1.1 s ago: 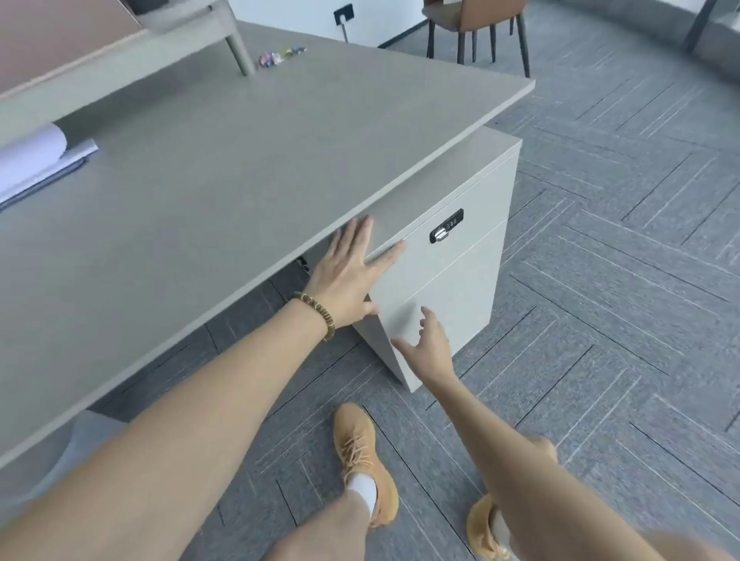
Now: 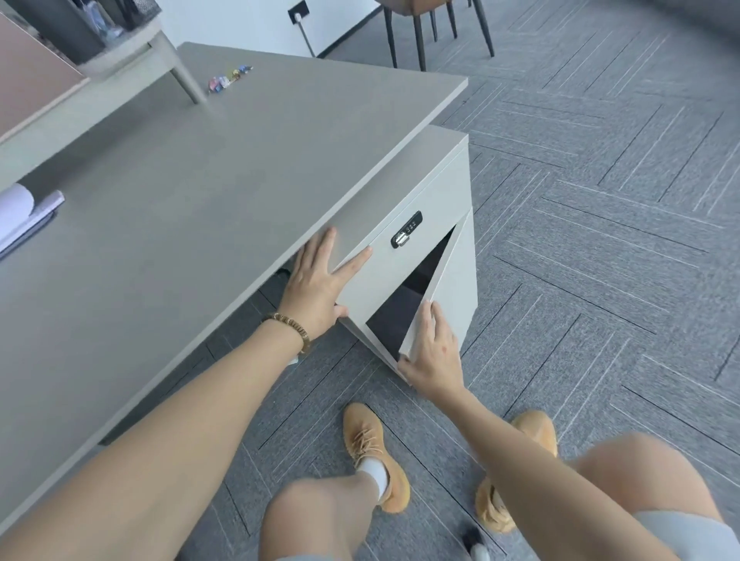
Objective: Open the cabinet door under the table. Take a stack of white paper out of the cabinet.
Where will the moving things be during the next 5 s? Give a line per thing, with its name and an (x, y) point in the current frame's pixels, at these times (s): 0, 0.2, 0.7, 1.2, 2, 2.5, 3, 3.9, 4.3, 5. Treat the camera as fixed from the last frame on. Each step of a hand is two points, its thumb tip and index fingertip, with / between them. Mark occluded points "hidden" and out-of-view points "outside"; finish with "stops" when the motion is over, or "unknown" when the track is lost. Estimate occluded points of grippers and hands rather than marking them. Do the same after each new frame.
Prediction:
light grey cabinet door: (450, 301) (465, 299) (511, 309) (532, 294) (557, 277) stops
stack of white paper: hidden hidden (408, 318) (408, 318) (408, 318) (408, 318) (400, 307) (428, 333) (431, 337) (490, 341)
left hand: (342, 310)/(365, 243) (352, 317)/(364, 243) (370, 336)/(365, 254) (381, 316)/(357, 254) (436, 339)/(421, 308) (431, 345)/(412, 344) (420, 340)/(403, 347) (439, 364)/(419, 383) (435, 357)/(427, 369) (478, 380)/(473, 374)
right hand: (400, 358)/(428, 301) (442, 371)/(454, 314) (555, 368)/(550, 310) (540, 305)/(591, 263) (470, 311)/(490, 278) (452, 326)/(463, 313) (436, 319)/(444, 303) (467, 337)/(471, 331) (464, 336)/(466, 335) (549, 345)/(552, 352)

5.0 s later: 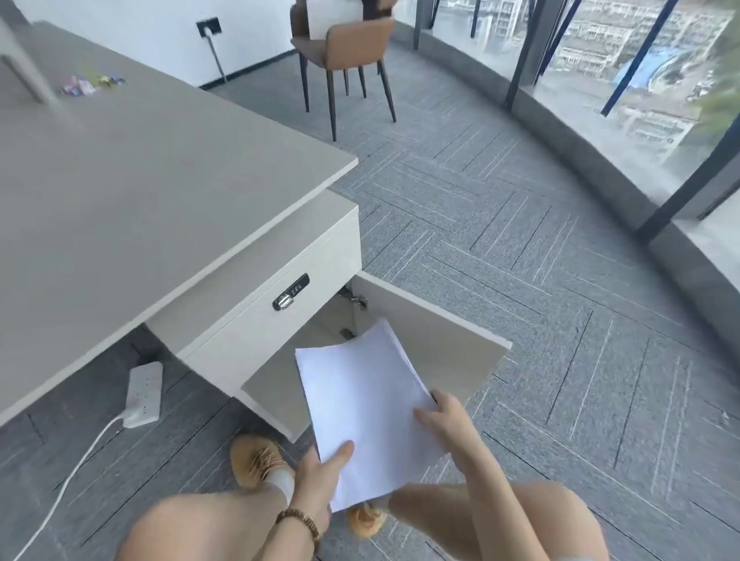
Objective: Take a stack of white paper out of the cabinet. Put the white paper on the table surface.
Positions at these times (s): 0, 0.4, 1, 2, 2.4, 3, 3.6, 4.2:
stack of white paper: (368, 411) (407, 452) outside outside outside outside (71, 164) (109, 140)
left hand: (354, 452)/(350, 444) (353, 518)/(353, 501) outside outside outside outside outside (51, 154)/(36, 167)
right hand: (419, 416)/(423, 419) (495, 488)/(497, 468) outside outside outside outside (104, 127)/(124, 134) (129, 111)/(169, 112)

